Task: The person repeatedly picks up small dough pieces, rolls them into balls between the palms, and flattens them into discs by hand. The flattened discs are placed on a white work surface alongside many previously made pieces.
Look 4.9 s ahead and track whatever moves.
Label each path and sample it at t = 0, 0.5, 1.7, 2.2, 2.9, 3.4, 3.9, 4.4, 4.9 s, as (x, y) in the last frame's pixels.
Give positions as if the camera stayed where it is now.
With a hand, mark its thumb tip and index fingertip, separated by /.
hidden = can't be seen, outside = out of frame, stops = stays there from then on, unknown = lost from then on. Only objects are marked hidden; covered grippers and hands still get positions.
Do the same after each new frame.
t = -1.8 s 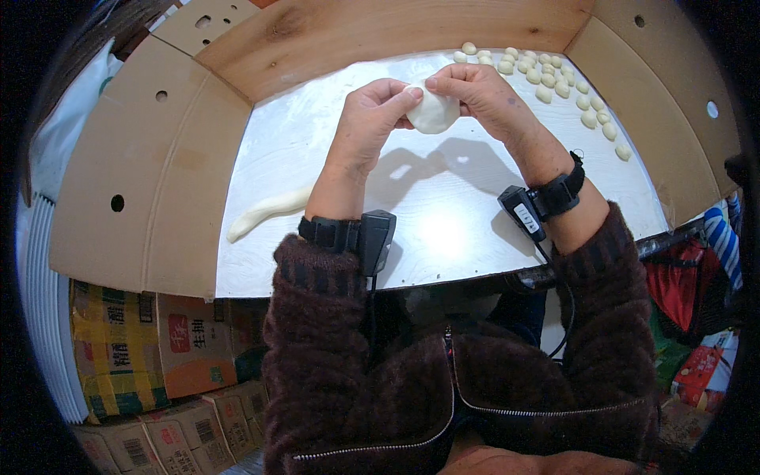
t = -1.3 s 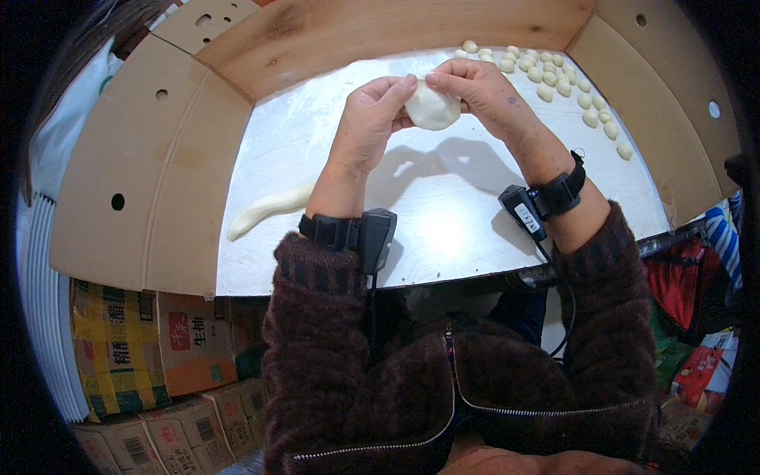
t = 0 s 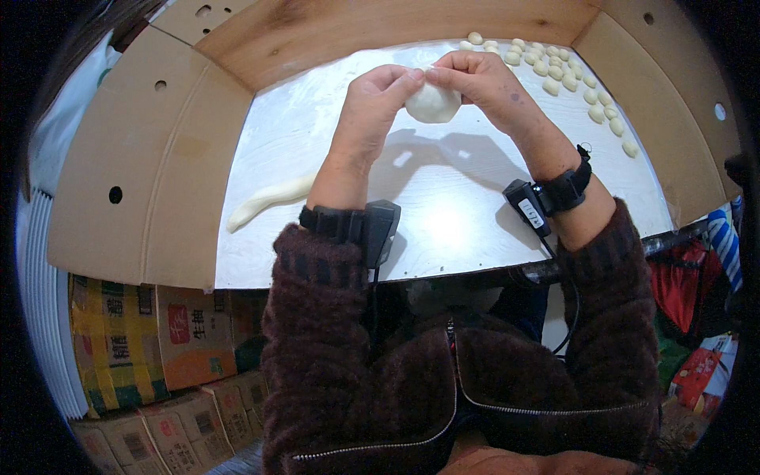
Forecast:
left hand: (420, 75)/(423, 80) (423, 79)/(424, 81) (429, 85)/(425, 78) (422, 76)/(424, 78) (419, 74)/(422, 78) (418, 71)/(424, 80) (413, 69)/(419, 77) (420, 73)/(424, 79) (413, 69)/(416, 64)
right hand: (430, 72)/(426, 77) (432, 68)/(428, 75) (434, 65)/(431, 73) (438, 61)/(431, 69) (430, 65)/(425, 76) (432, 63)/(423, 74) (438, 62)/(431, 66) (434, 68)/(425, 75) (437, 59)/(423, 55)

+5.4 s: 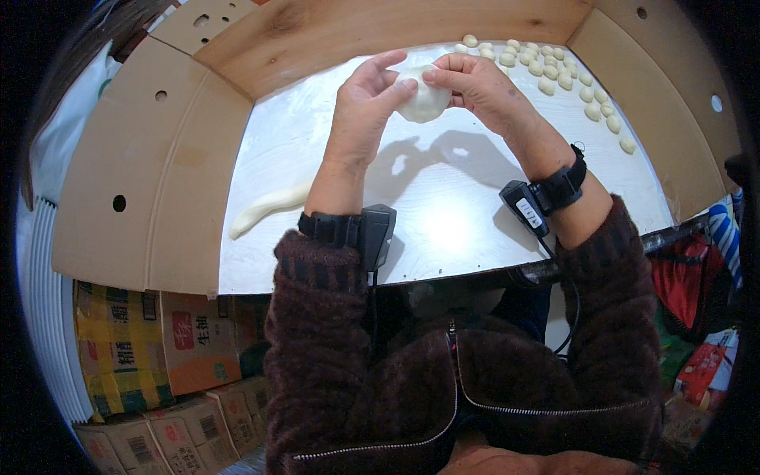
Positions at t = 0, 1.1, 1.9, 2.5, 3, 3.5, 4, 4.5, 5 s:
flattened white dough disc: (423, 96) (414, 98) (423, 78) (412, 88) (416, 87) (416, 87) (426, 77) (405, 88) (427, 97)
left hand: (416, 82)/(408, 60) (403, 72)/(410, 79) (419, 89)/(419, 87) (396, 72)/(398, 67) (406, 82)/(399, 60) (409, 82)/(394, 53) (399, 77)/(390, 54) (384, 63)/(412, 75) (421, 84)/(429, 91)
right hand: (428, 71)/(422, 76) (422, 69)/(414, 79) (429, 57)/(414, 79) (421, 81)/(411, 78) (424, 72)/(418, 78) (422, 83)/(417, 80) (433, 61)/(422, 59) (427, 64)/(423, 56) (433, 60)/(423, 74)

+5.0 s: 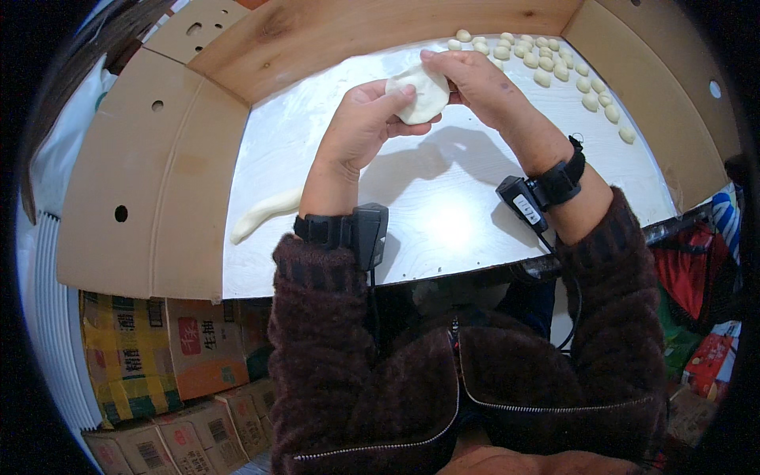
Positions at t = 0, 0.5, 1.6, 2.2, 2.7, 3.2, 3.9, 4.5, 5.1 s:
flattened white dough disc: (419, 95) (397, 82) (403, 85) (415, 101) (324, 82) (335, 117) (343, 112) (357, 72) (415, 80)
left hand: (412, 83)/(422, 89) (358, 60)/(400, 65) (378, 66)/(394, 69) (396, 75)/(404, 81) (327, 62)/(326, 67) (320, 105)/(317, 103) (337, 121)/(330, 120) (329, 65)/(345, 64) (396, 86)/(400, 78)
right hand: (423, 57)/(415, 72) (402, 102)/(389, 61) (414, 74)/(406, 79) (420, 66)/(413, 77) (420, 64)/(409, 63) (412, 74)/(406, 79) (410, 85)/(400, 92) (407, 74)/(401, 77) (423, 52)/(414, 63)

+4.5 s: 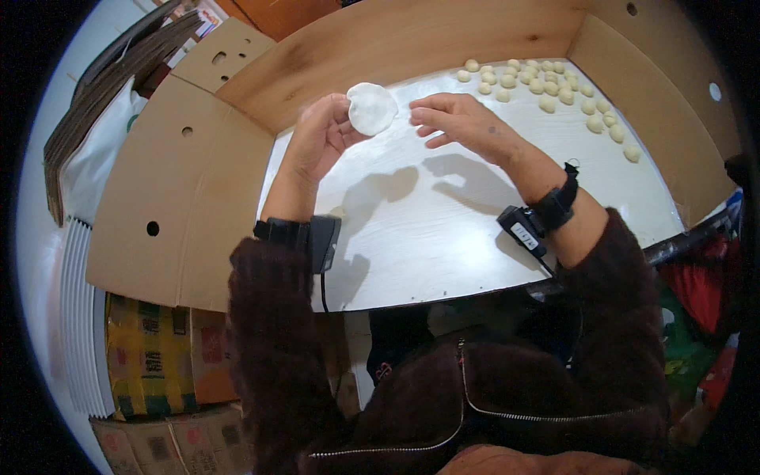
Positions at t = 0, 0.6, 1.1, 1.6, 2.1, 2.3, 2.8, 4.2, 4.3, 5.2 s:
flattened white dough disc: (370, 108) (423, 115) (418, 129) (342, 152) (347, 152) (350, 154) (345, 150) hidden hidden (411, 125)
left hand: (344, 102)/(359, 102) (406, 122)/(410, 113) (406, 122)/(404, 116) (338, 147)/(333, 147) (342, 143)/(333, 138) (352, 149)/(343, 148) (339, 145)/(335, 148) (485, 219)/(498, 205) (481, 219)/(491, 205) (401, 106)/(396, 109)
right hand: (415, 111)/(411, 112) (428, 90)/(421, 99) (424, 101)/(417, 101) (419, 105)/(412, 115) (420, 104)/(413, 116) (417, 108)/(411, 120) (414, 112)/(412, 122) (426, 101)/(422, 105) (424, 100)/(420, 106) (420, 117)/(411, 109)

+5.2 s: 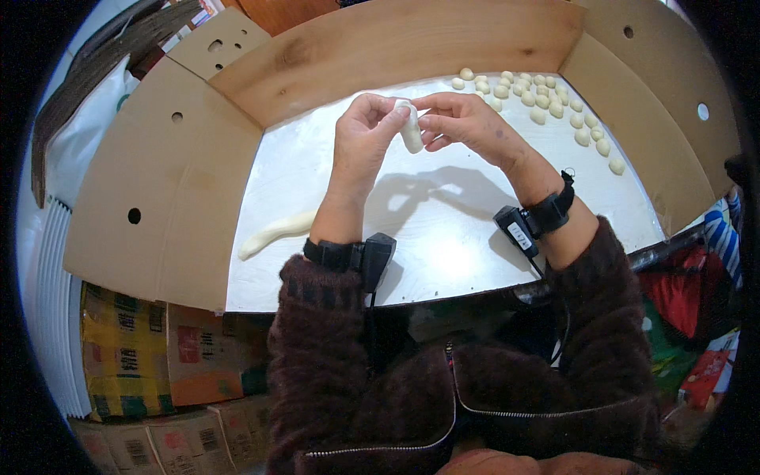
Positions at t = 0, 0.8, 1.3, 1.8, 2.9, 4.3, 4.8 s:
flattened white dough disc: (410, 126) (427, 133) (418, 122) (424, 133) (423, 137) (403, 127) (421, 135)
left hand: (404, 106)/(398, 108) (422, 122)/(413, 126) (410, 115)/(410, 118) (415, 119)/(412, 124) (413, 114)/(416, 122) (390, 102)/(395, 108) (410, 111)/(412, 112)

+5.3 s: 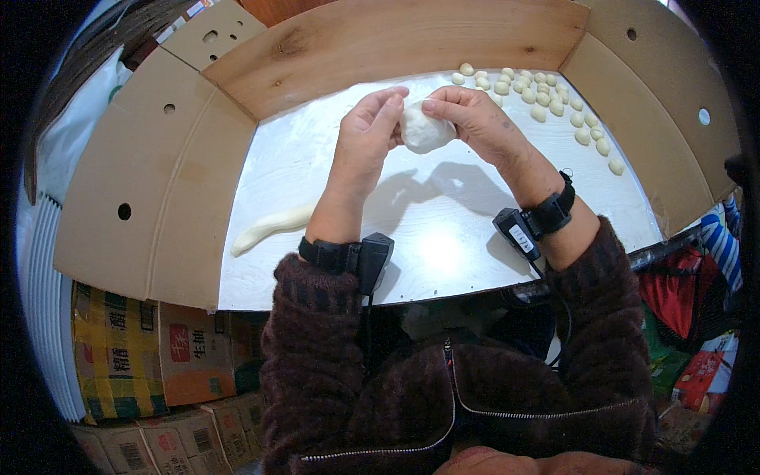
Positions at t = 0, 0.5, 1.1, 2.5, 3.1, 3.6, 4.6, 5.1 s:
left hand: (408, 104)/(412, 103) (406, 105)/(413, 110) (407, 106)/(413, 114) (418, 120)/(417, 125) (419, 122)/(416, 126) (415, 119)/(416, 120) (408, 111)/(410, 117) (416, 119)/(414, 123)
right hand: (426, 101)/(419, 109) (422, 100)/(417, 110) (424, 103)/(421, 112) (428, 103)/(423, 109) (426, 102)/(424, 107) (426, 106)/(419, 92) (417, 128)/(412, 121) (425, 110)/(422, 118)

